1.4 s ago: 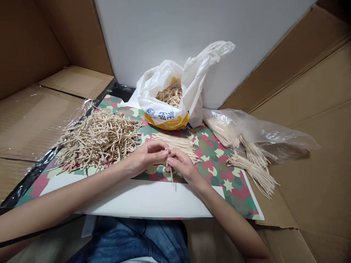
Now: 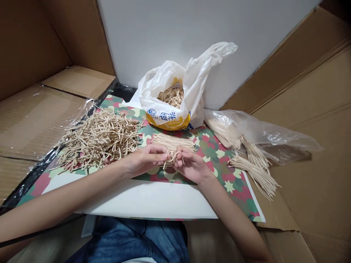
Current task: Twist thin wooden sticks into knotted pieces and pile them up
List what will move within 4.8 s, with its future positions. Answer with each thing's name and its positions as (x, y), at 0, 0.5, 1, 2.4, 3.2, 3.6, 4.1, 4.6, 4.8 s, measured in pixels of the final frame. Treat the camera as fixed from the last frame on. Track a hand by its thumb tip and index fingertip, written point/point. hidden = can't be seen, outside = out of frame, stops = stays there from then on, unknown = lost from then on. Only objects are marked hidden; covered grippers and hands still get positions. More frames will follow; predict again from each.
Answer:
right hand: (181, 155)/(181, 158) (179, 155)/(179, 160) (183, 148)/(184, 152) (174, 163)/(176, 169) (168, 163)/(172, 167) (168, 164)/(172, 165) (173, 160)/(177, 166) (171, 159)/(175, 162) (171, 159)/(175, 161)

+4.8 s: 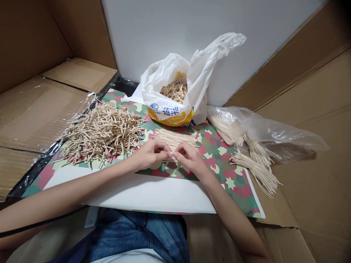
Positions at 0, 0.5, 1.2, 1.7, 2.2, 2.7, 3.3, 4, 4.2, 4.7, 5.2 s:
thin wooden stick: (171, 156) (171, 153) (172, 154) (174, 155) (172, 156) (173, 157) (180, 156) (178, 163) (177, 164) (174, 168) (170, 170)
left hand: (174, 156)/(172, 159) (172, 152)/(171, 154) (174, 154)/(170, 158) (173, 154)/(172, 148) (172, 148)/(171, 153) (172, 147)/(170, 150) (173, 151)/(174, 152) (158, 160)/(161, 154) (145, 159)/(149, 153) (85, 150)/(89, 142) outside
right hand: (173, 154)/(177, 156) (173, 154)/(174, 157) (175, 155)/(171, 153) (176, 154)/(178, 157) (175, 154)/(177, 158) (175, 154)/(177, 159) (182, 153)/(184, 158) (181, 158)/(181, 164) (180, 161)/(180, 166) (177, 165)/(177, 170) (175, 169)/(175, 174)

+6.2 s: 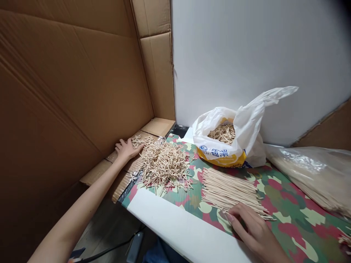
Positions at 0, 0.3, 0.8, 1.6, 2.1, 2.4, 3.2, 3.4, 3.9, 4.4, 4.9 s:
thin wooden stick: (225, 215) (225, 214) (226, 213) (226, 214) (229, 216) (225, 216) (233, 206) (234, 207) (234, 209) (234, 211) (230, 211)
handful of knotted sticks: (139, 142) (145, 140) (147, 137) hidden hidden hidden hidden hidden hidden hidden hidden
left hand: (144, 144)/(131, 139) (152, 141)/(146, 136) (152, 133)/(153, 135) (139, 154)/(137, 155) (148, 142)/(150, 139) (133, 176)/(133, 176) (176, 137)/(175, 134) (177, 137)/(174, 136) (205, 161)/(204, 159) (233, 203)/(227, 209) (233, 209)/(230, 213)
right hand: (231, 216)/(231, 222) (232, 215)/(233, 221) (233, 214)/(233, 220) (233, 216)/(232, 223) (234, 215)/(235, 222) (232, 218)/(232, 224) (238, 203)/(238, 210) (239, 204)/(239, 211) (239, 207)/(239, 213) (237, 209)/(237, 214) (232, 215)/(235, 221)

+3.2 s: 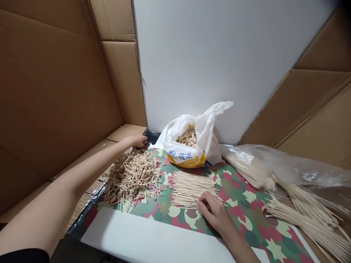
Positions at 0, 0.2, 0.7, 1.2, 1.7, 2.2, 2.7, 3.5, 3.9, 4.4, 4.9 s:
left hand: (148, 144)/(147, 142) (148, 145)/(145, 144) (171, 167)/(172, 165) (196, 202)/(192, 209) (196, 208)/(194, 213) (197, 211)/(194, 216) (195, 210)/(195, 213) (195, 205)/(191, 210) (196, 203)/(193, 210) (194, 200)/(193, 206) (195, 201)/(193, 207)
right hand: (201, 201)/(201, 208) (202, 202)/(203, 208) (202, 205)/(202, 211) (200, 207)/(201, 212) (196, 214)/(199, 219) (196, 213)/(195, 219) (198, 211)/(197, 217) (198, 211)/(201, 221) (200, 211)/(205, 224) (202, 212)/(206, 224) (204, 208)/(206, 220)

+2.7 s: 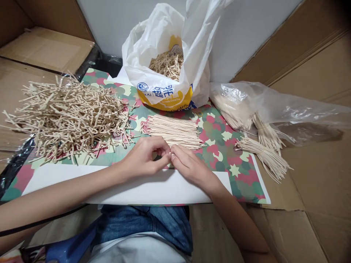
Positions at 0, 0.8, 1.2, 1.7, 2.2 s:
left hand: (170, 156)/(169, 159) (169, 152)/(164, 157) (171, 151)/(166, 157) stops
right hand: (173, 156)/(171, 162) (173, 157)/(175, 166) (174, 157)/(179, 168) (177, 158)/(181, 168) (179, 154)/(181, 164)

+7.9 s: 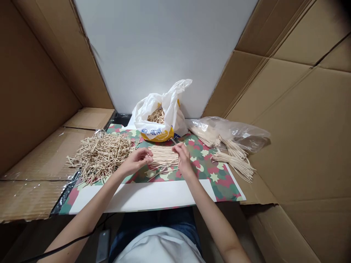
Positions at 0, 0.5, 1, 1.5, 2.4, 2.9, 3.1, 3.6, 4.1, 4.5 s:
thin wooden stick: (175, 144) (200, 157) hidden hidden hidden hidden hidden hidden hidden hidden
thin wooden stick: hidden hidden hidden (166, 164) (165, 160) (167, 163) (166, 162) (162, 157) stops
left hand: (154, 160)/(152, 159) (158, 170)/(155, 166) (163, 157)/(163, 158) (164, 167)/(164, 172) (161, 152)/(163, 152) (163, 154)/(165, 153) (162, 153)/(163, 154) (156, 152)/(156, 152) stops
right hand: (176, 146)/(175, 150) (204, 143)/(203, 146) (176, 163)/(180, 167) (168, 167)/(170, 173) (163, 155)/(162, 160) (163, 156)/(163, 159) (163, 157)/(162, 160) (169, 158)/(170, 160) (169, 154)/(171, 157) (170, 155)/(171, 157)

